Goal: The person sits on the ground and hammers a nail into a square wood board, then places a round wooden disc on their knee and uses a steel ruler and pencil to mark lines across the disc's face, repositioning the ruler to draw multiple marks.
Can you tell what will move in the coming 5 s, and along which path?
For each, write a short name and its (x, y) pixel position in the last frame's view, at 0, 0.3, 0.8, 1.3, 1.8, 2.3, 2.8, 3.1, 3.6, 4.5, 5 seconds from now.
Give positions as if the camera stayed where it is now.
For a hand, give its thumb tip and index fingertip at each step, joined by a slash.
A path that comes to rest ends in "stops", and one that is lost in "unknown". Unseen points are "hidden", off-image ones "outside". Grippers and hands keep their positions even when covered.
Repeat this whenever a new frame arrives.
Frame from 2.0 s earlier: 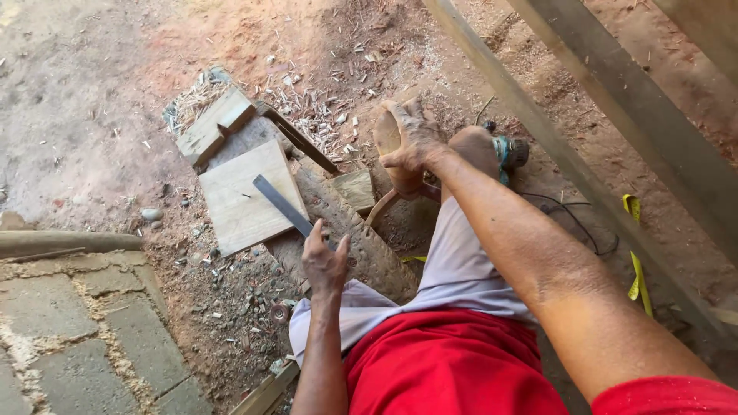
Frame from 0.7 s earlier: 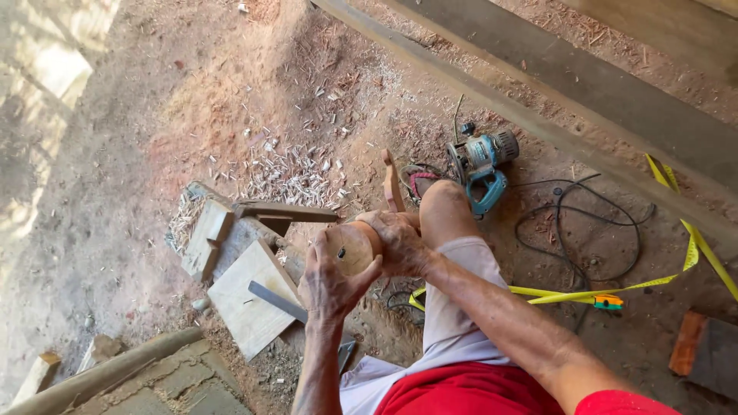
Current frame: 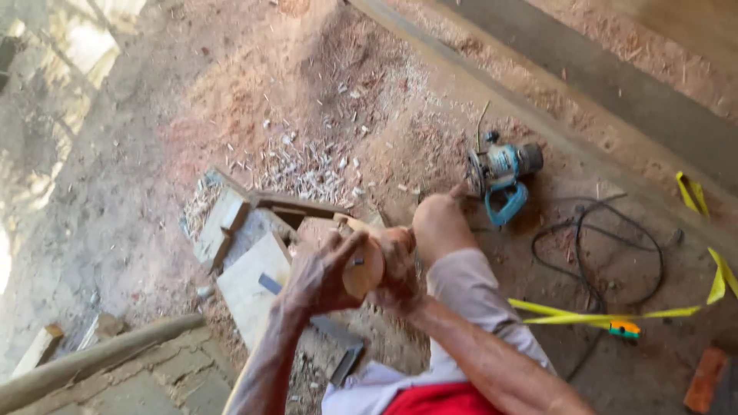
round wooden post: (364, 261) (367, 234) (351, 227) (329, 226) (321, 227) (338, 228) (361, 242) (379, 268) (381, 282) (389, 259) (389, 259)
steel try square: (321, 324) (321, 324) (321, 324) (321, 324) (303, 299) (300, 358) (294, 384) (297, 382) (290, 376) (403, 296) (405, 299)
pen with black end: (356, 262) (356, 242) (332, 233) hidden hidden hidden hidden (280, 391) (278, 389) (307, 338) (329, 319)
left hand: (358, 290)/(362, 226) (344, 273)/(363, 211) (321, 264)/(336, 206) (302, 286)/(284, 281) (326, 298)/(315, 299) (306, 344)/(315, 347) (288, 372)/(299, 377) (290, 369)/(300, 369) (284, 364)/(298, 372) (322, 319)/(328, 313) (341, 304)/(336, 295)
right hand: (353, 258)/(369, 217) (357, 245)/(374, 206) (358, 237)/(372, 188) (363, 244)/(359, 211) (335, 265)/(350, 205) (325, 262)/(346, 194) (352, 275)/(358, 222) (361, 305)/(367, 253) (364, 324)/(371, 272) (446, 269)/(450, 269) (410, 286)/(416, 273)

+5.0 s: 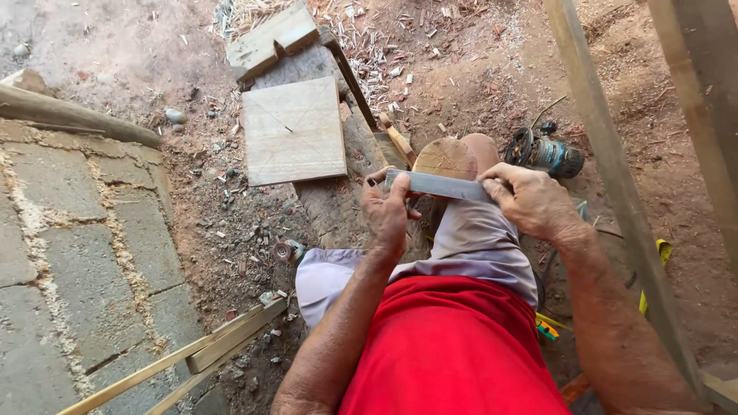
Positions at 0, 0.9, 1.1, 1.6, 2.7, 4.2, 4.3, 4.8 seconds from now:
steel try square: (482, 191) (511, 183) stops
pen with black end: (375, 186) (394, 194) stops
left hand: (400, 175)/(391, 168) (419, 178)/(416, 170) (421, 179)/(417, 169) (423, 177)/(420, 166) (424, 176)/(419, 163) (431, 185)/(420, 166) stops
right hand: (487, 185)/(489, 179) (506, 183)/(505, 175) (503, 183)/(491, 174) stops

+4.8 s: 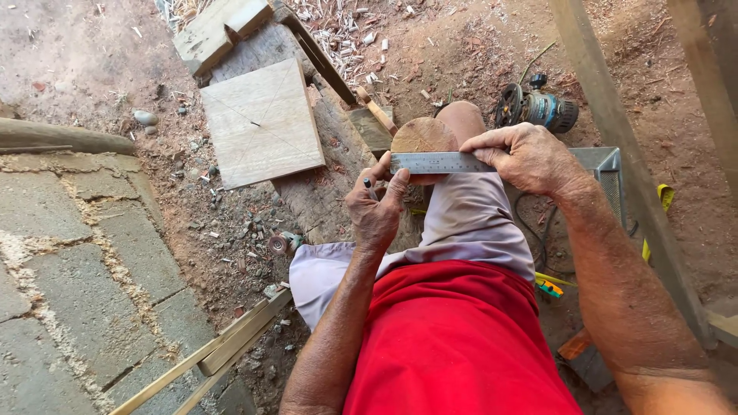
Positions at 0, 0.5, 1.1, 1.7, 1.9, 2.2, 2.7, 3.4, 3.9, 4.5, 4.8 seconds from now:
pen with black end: (370, 189) (371, 188) (339, 174) (377, 143) stops
left hand: (403, 173)/(390, 154) (402, 174)/(389, 153) (300, 160)/(342, 136) (401, 143)/(398, 139) stops

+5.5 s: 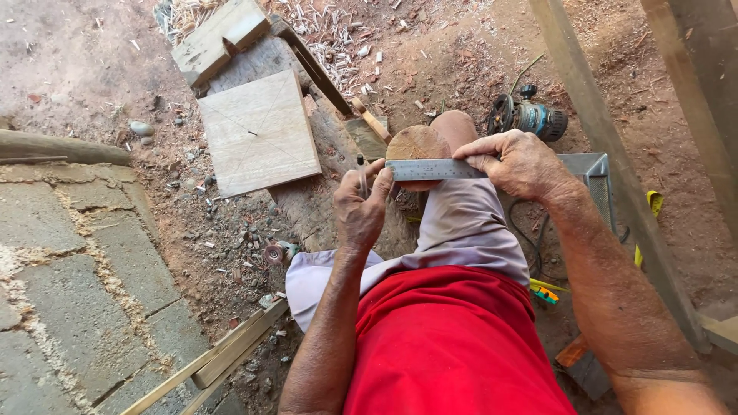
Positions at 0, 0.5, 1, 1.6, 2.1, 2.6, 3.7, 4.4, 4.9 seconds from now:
steel try square: (483, 168) (484, 168) (481, 168) (484, 170) (484, 170) (498, 172) (514, 168) (514, 168) (506, 168)
pen with black end: (363, 178) (371, 189) (364, 190) (370, 191) (369, 190) (386, 199) (405, 195) (405, 196) (394, 202)
left hand: (383, 171)/(380, 163) (395, 182)/(383, 161) (394, 181)/(382, 159) (395, 182)/(383, 159) (395, 181)/(382, 158) (409, 186)/(396, 168) (426, 183)/(413, 170) (424, 185)/(413, 172) (416, 184)/(404, 173)
right hand: (469, 166)/(459, 156) (469, 166)/(458, 156) (470, 166)/(456, 156) (469, 167)/(458, 157) (469, 163)/(457, 156) (487, 168)/(472, 159) (501, 164)/(487, 155) (499, 163)/(486, 155) (492, 165)/(478, 157)

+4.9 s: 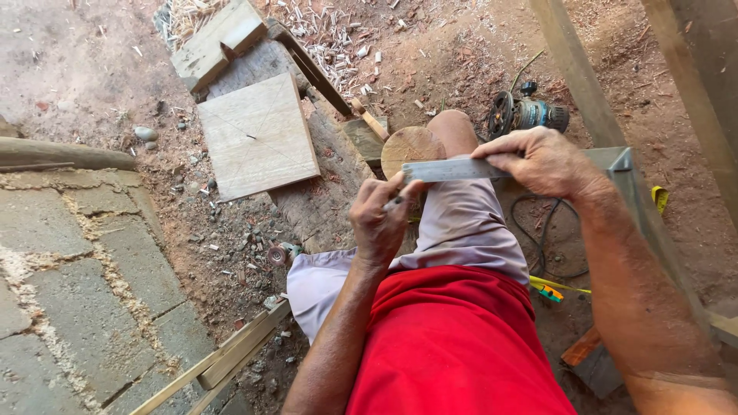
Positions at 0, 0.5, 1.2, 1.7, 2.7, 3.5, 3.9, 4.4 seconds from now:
steel try square: (503, 167) (483, 169) stops
pen with black end: (392, 204) (359, 192) (365, 194) stops
left hand: (413, 186)/(401, 175) (388, 177)/(383, 164) (393, 180)/(384, 163) stops
right hand: (489, 164)/(475, 156) (466, 164)/(459, 155) stops

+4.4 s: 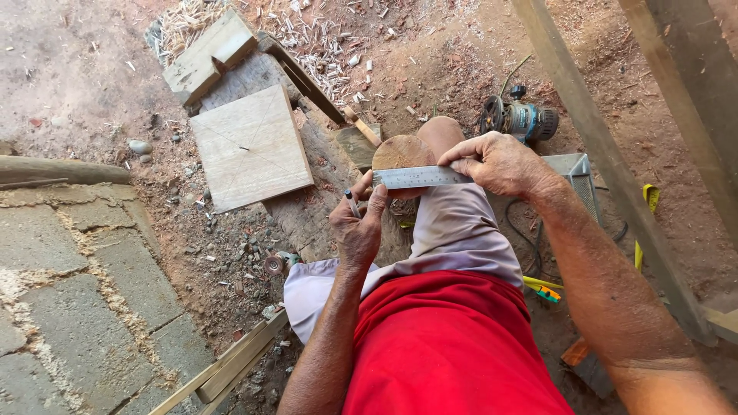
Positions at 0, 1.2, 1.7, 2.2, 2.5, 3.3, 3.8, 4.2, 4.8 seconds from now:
steel try square: (470, 173) (470, 175) (471, 196) (478, 184) (436, 127) (404, 121) stops
pen with black end: (353, 205) (355, 207) (352, 224) (359, 237) (366, 233) (374, 220) (379, 219) stops
left hand: (380, 189)/(372, 171) (384, 193)/(371, 174) (383, 211)/(375, 197) (392, 224)/(390, 212) (395, 213)/(396, 207) (396, 206)/(381, 208) stops
right hand: (455, 169)/(444, 164) (456, 170)/(445, 165) (456, 194)/(446, 184) (463, 183)/(451, 177) (422, 140)/(413, 138) (398, 126)/(395, 124) stops

